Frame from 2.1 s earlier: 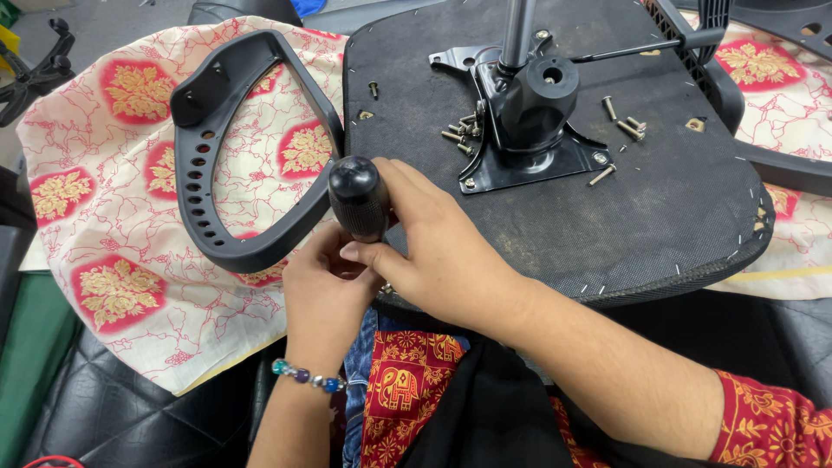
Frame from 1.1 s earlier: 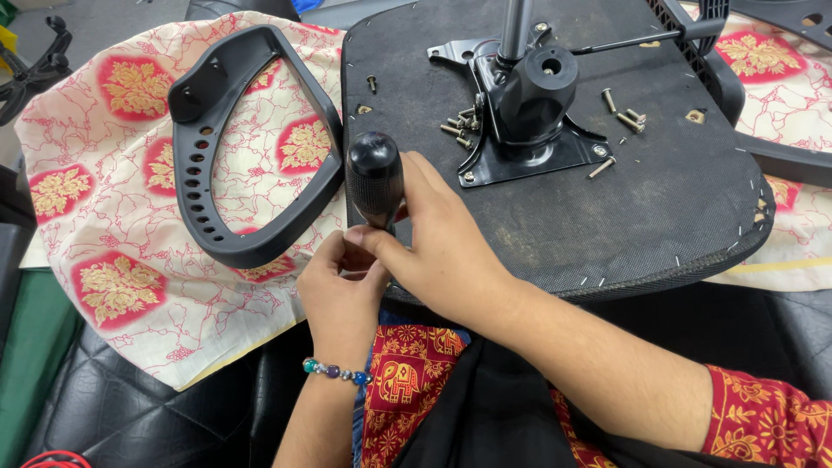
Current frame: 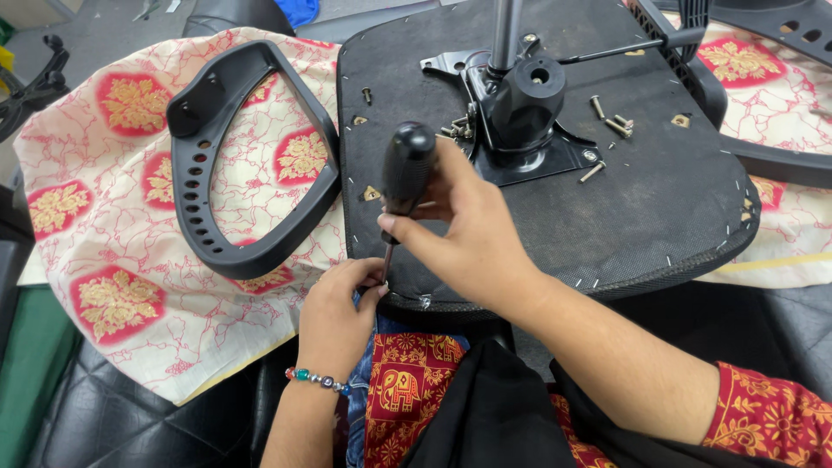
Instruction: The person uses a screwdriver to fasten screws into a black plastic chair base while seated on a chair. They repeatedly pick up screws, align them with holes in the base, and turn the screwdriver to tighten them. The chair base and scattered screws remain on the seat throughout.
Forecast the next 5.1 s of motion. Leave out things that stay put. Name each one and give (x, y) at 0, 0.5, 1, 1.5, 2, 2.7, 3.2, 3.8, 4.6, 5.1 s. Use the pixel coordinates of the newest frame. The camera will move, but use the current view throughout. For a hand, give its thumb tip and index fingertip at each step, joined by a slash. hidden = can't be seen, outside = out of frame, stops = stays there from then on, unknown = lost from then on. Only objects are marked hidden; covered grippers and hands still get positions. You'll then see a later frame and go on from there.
black-handled screwdriver: (402, 192) (491, 194) (450, 218) (439, 222) (437, 219) (437, 220) (439, 220) (443, 212) (439, 216) (437, 217)
left hand: (382, 288)/(381, 269) (387, 279)/(374, 269) (405, 274)/(369, 289) (384, 290)/(377, 278) (412, 273)/(386, 264) (395, 293)/(377, 279) (405, 300)/(386, 276) (396, 296)/(377, 266) (399, 302)/(385, 280) (410, 276)/(381, 269)
right hand: (390, 223)/(410, 161) (486, 195)/(551, 158) (477, 224)/(504, 194) (466, 235)/(483, 204) (464, 237)/(478, 206) (465, 236)/(479, 208) (467, 236)/(479, 207) (471, 229)/(483, 200) (470, 238)/(481, 197) (464, 242)/(483, 211)

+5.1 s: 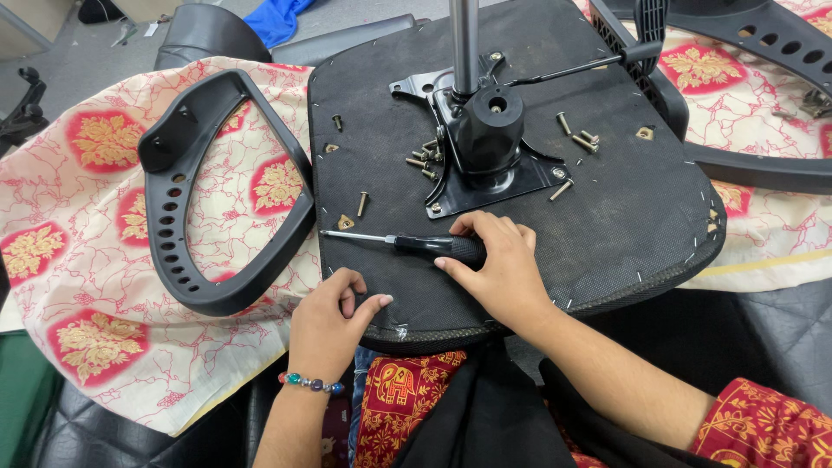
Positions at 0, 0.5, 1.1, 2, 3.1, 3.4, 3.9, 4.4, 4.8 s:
black-handled screwdriver: (411, 243) (447, 213) (328, 243) (344, 260) (286, 257) (326, 231) (287, 252) (289, 257) (341, 235)
left hand: (387, 302)/(358, 296) (370, 323)/(363, 308) (373, 318)/(348, 306) (361, 317)/(350, 307) (366, 308)/(355, 289) (362, 322)/(359, 309) (364, 308)/(353, 285) (362, 323)/(356, 308) (370, 303)/(350, 307)
right hand: (438, 266)/(456, 235) (445, 205)/(471, 150) (325, 281)/(317, 226) (327, 303)/(334, 278) (317, 299)/(306, 259) (320, 270)/(315, 221) (310, 292)/(299, 259) (310, 296)/(302, 252) (327, 280)/(320, 256)

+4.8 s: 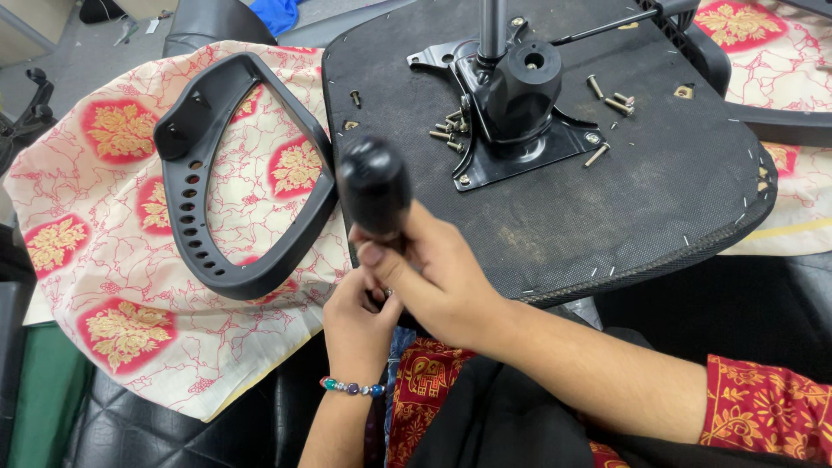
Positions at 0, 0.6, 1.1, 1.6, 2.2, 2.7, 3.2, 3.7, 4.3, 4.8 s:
black-handled screwdriver: (378, 205) (457, 231) (455, 225) (455, 225) (455, 225) (449, 222) (445, 218) (404, 195) (360, 225) (309, 255)
left hand: (401, 283)/(380, 288) (416, 273)/(380, 310) (366, 262)/(368, 291) (370, 285)/(346, 271) (371, 285)/(347, 276) (384, 302)/(382, 291) (401, 296)/(387, 288) (396, 302)/(391, 287) (394, 298)/(380, 288) (387, 294)/(386, 286)
right hand: (367, 251)/(356, 230) (439, 245)/(440, 218) (378, 305)/(394, 289) (393, 309)/(382, 311) (398, 292)/(383, 287) (454, 229)/(458, 205) (453, 226)/(458, 204) (390, 246)/(386, 198) (368, 272)/(364, 236) (346, 293)/(332, 255)

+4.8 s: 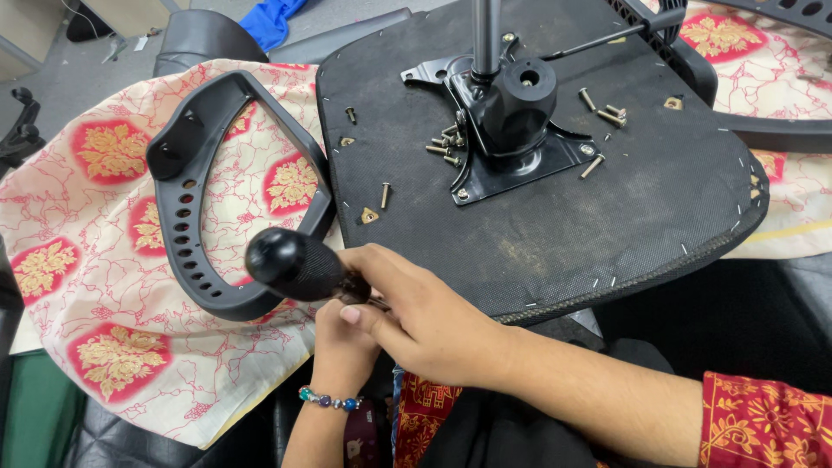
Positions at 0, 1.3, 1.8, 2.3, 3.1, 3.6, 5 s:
black-handled screwdriver: (316, 274) (325, 262) (314, 253) (408, 210) (495, 212) (488, 217) (475, 223)
left hand: (391, 307)/(389, 299) (391, 299)/(389, 299) (402, 297)/(387, 293) (411, 323)/(394, 311) (407, 323)/(402, 303) (421, 300)/(402, 298) (406, 315)/(402, 298)
right hand: (355, 311)/(338, 273) (345, 297)/(334, 256) (346, 294)/(324, 238) (389, 243)/(391, 219) (479, 210)/(494, 200) (468, 219)/(480, 209) (454, 228)/(461, 217)

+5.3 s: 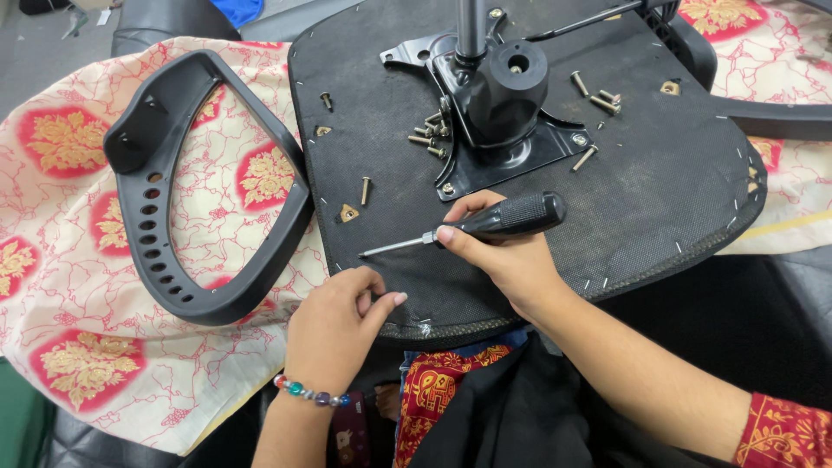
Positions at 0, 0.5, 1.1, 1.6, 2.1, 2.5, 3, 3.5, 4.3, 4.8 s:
left hand: (399, 301)/(374, 298) (388, 328)/(385, 307) (384, 325)/(382, 304) (400, 293)/(381, 271) (386, 320)/(389, 301) (393, 310)/(371, 303) (390, 328)/(387, 287) (398, 308)/(375, 298) (389, 317)/(374, 314) (379, 321)/(377, 291)

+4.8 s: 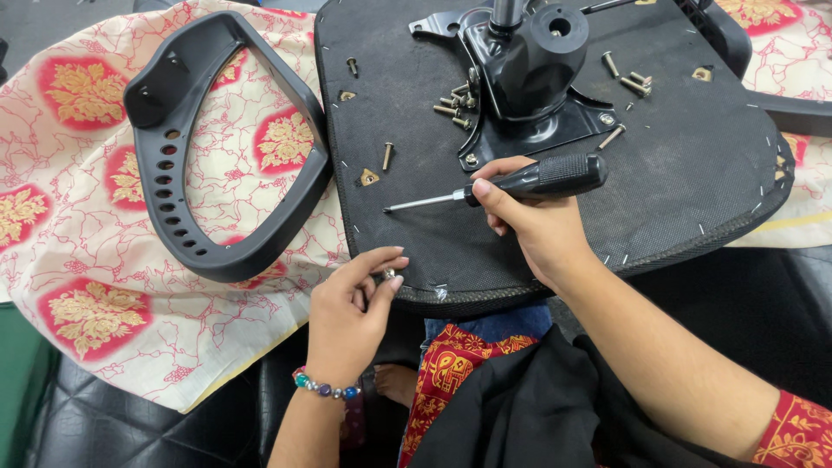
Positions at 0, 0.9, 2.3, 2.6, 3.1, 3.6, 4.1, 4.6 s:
left hand: (397, 283)/(396, 254) (408, 280)/(403, 256) (406, 275)/(382, 275) (403, 289)/(406, 257) (416, 268)/(396, 262) (400, 284)/(395, 271) (412, 268)/(382, 277) (401, 279)/(381, 255)

